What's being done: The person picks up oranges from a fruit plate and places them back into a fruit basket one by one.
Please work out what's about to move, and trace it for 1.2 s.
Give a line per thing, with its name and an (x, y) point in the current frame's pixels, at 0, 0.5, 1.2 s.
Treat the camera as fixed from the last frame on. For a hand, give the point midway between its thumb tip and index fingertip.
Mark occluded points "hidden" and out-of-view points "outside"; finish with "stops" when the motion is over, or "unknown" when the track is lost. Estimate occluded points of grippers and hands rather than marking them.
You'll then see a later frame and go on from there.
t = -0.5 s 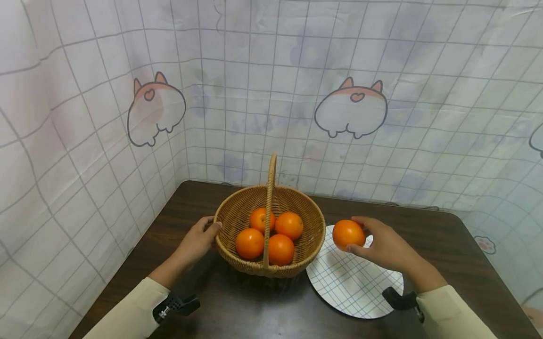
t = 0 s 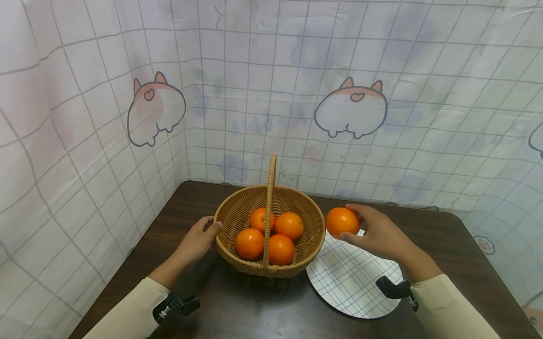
orange: (342, 223) (333, 218) (316, 220)
right hand: (339, 219) (330, 214) (315, 215)

